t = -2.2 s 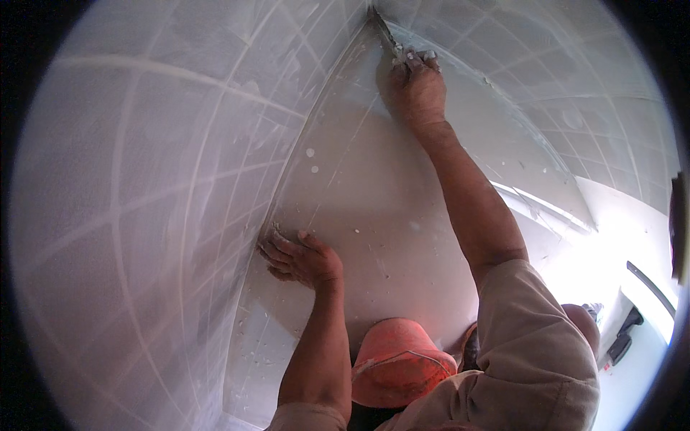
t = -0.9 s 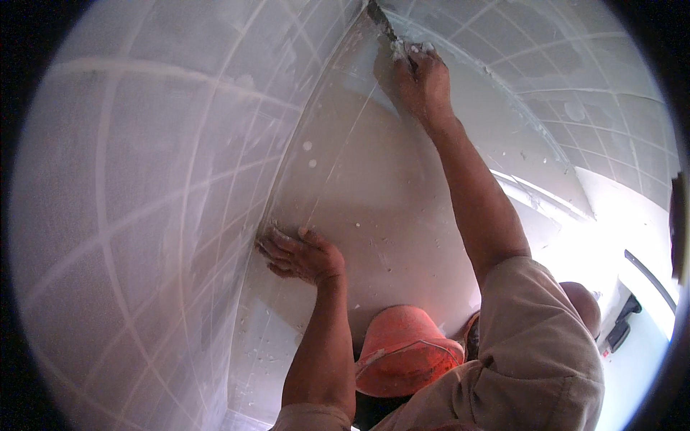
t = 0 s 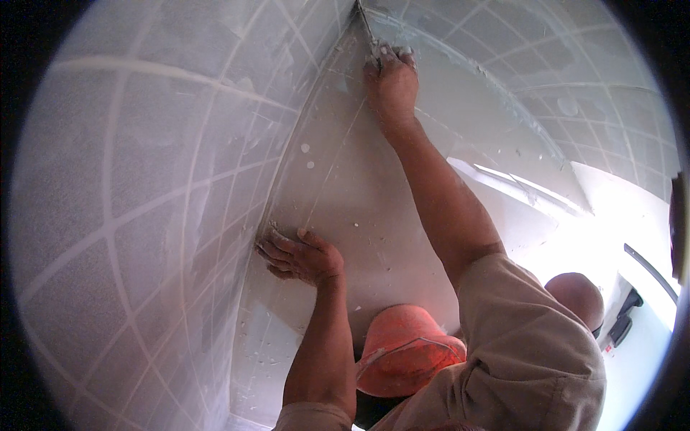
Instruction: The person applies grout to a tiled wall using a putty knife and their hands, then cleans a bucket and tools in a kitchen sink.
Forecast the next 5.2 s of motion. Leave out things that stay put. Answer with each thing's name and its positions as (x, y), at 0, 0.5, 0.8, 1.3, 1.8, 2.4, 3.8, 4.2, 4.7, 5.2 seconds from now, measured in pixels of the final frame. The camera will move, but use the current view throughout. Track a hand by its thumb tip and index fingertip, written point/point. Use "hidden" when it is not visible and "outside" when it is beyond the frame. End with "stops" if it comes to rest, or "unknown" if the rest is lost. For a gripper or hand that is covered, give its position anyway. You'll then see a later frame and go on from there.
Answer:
grout-stained putty knife: (372, 41) (371, 39) (404, 55) (469, 95) (515, 139) (475, 96) (529, 158) (532, 151) (539, 177) (540, 176)
right hand: (370, 65)/(377, 45) (370, 61)/(378, 48) (402, 79)/(407, 61) (461, 114)/(475, 98) (505, 155)/(517, 143) (473, 115)/(478, 102) (523, 181)/(525, 168) (524, 173)/(524, 158) (531, 200)/(535, 189) (533, 192)/(541, 184)

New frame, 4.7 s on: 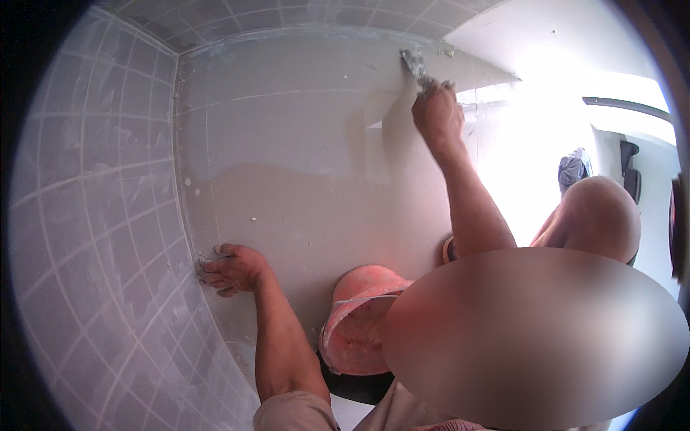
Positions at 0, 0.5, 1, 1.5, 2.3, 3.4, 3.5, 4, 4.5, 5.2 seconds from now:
grout-stained putty knife: (420, 75) (423, 74) (406, 74) (221, 62) (229, 57) (202, 61) (204, 62) (201, 77) (242, 165) (282, 173)
left hand: (219, 247)/(202, 266) (221, 245)/(203, 263) (220, 250)/(202, 269) (223, 244)/(204, 263) (226, 245)/(205, 262) (225, 245)/(205, 263) (224, 246)/(205, 264) (228, 244)/(207, 261) (225, 245)/(206, 260) (214, 228)/(191, 242)
right hand: (426, 101)/(428, 89) (425, 93)/(432, 81) (414, 88)/(417, 74) (232, 73)/(234, 63) (236, 71)/(240, 59) (204, 75)/(213, 68) (207, 75)/(215, 68) (211, 84)/(217, 83) (267, 168)/(264, 160) (415, 309)/(402, 315)

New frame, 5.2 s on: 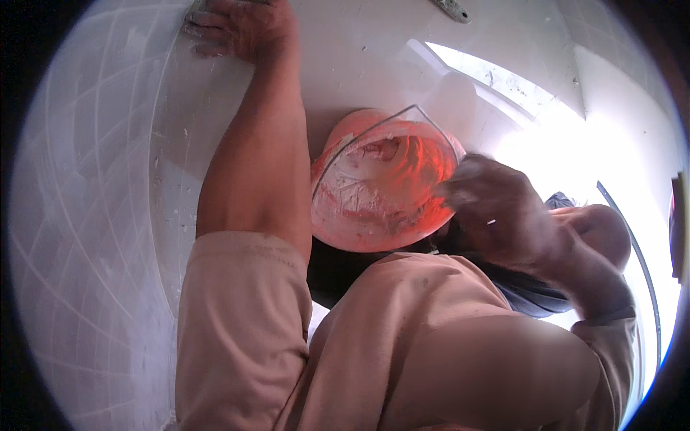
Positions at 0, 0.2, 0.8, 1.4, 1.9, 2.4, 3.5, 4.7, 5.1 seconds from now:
grout-stained putty knife: (447, 6) (447, 6) (447, 6) (447, 6) (447, 6) (447, 6) (447, 6) outside outside
left hand: outside/(201, 2) outside outside (241, 12)/(199, 19) (244, 9)/(202, 13) (247, 9)/(204, 12) (247, 10)/(202, 16) (237, 20)/(202, 23) (220, 55)/(213, 53)
right hand: (468, 197)/(447, 196) (403, 199)/(397, 193) (373, 179)/(363, 172) (513, 42)/(499, 31) unknown

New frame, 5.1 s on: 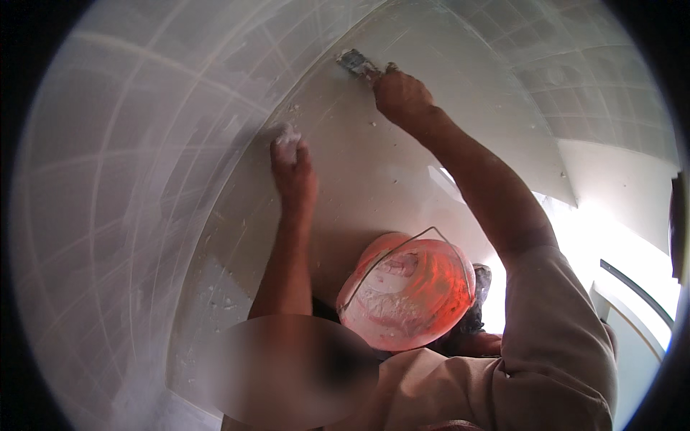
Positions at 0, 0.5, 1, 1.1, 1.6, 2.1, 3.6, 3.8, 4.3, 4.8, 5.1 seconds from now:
grout-stained putty knife: (370, 71) (395, 34) (306, 120) (299, 139) (327, 197) (278, 177) (490, 210) (565, 292) stops
orange plastic bucket: (406, 291) (406, 291) (406, 291) (406, 291) (406, 291) (406, 291) (406, 291) (401, 275) (401, 256) (585, 247) (577, 278)
left hand: (300, 146)/(292, 142) (242, 344)/(234, 348) (243, 345)/(233, 351) (244, 343)/(233, 351) (244, 338)/(231, 344) (246, 335)/(233, 339) (233, 318)/(219, 325) (231, 317)/(218, 324) (226, 321)/(215, 327) (215, 314)/(206, 317) (207, 308)/(202, 310)
right hand: (388, 94)/(382, 89) (418, 37)/(407, 31) (326, 110)/(304, 115) (319, 122)/(299, 128) (325, 204)/(311, 217) (283, 214)/(263, 220) (434, 325)/(443, 318) (448, 294)/(465, 276) (460, 266)/(462, 256) (577, 270)/(578, 266) (572, 286)/(570, 285)

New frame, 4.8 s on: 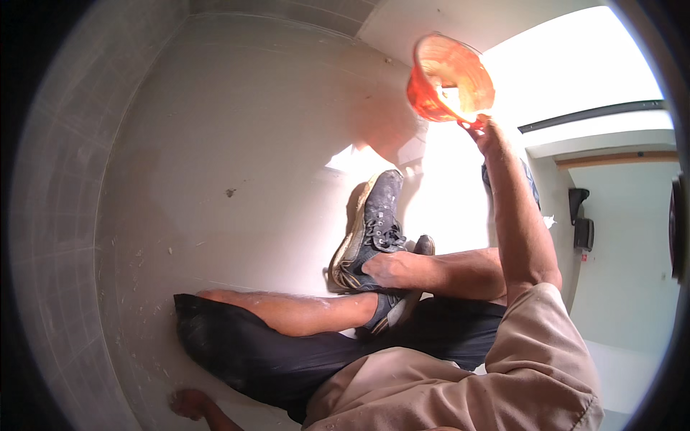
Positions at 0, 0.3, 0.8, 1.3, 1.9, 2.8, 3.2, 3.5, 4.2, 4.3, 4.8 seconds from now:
orange plastic bucket: (451, 81) (483, 123) (481, 131) stops
left hand: (176, 392)/(171, 399) (170, 390)/(168, 395) (178, 386)/(180, 387) (134, 351)/(125, 349) (112, 362)/(110, 354) (133, 347)/(125, 312) (376, 374)/(411, 308) (528, 212)/(518, 198) (522, 160)/(515, 153) (497, 121)/(488, 114) (375, 64)/(358, 55)
right hand: (475, 115)/(475, 115) (494, 143)/(493, 146) (527, 163)/(528, 169) (482, 208)/(483, 206) (465, 242)/(465, 241) (484, 283)/(483, 278) (481, 310)/(484, 312) (472, 296)/(474, 294) (461, 305)/(461, 303) (460, 310)/(459, 308) (464, 312)/(462, 311)

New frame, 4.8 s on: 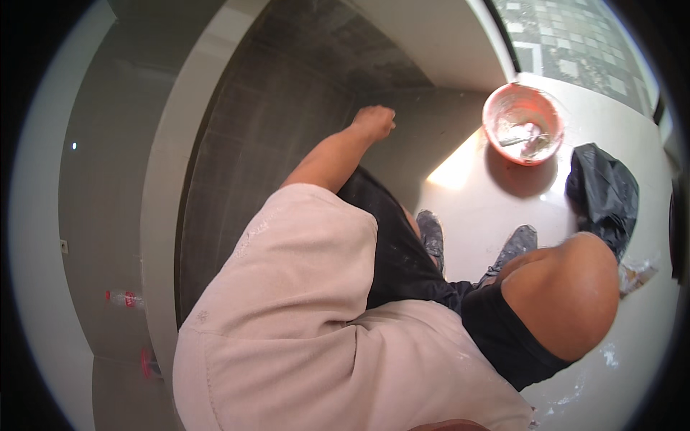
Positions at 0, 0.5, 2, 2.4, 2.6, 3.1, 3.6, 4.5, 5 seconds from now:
grout-stained putty knife: (520, 138) (520, 138) hidden hidden (312, 131) hidden hidden (224, 145) (224, 145)
left hand: (391, 126)/(386, 124) (387, 153)/(392, 153) (358, 227)/(352, 228) (357, 215)/(350, 217) (361, 214)/(351, 216) (366, 213)/(354, 214) stops
right hand: (556, 362)/(558, 361) (578, 275)/(580, 275) (524, 122)/(519, 128) unknown

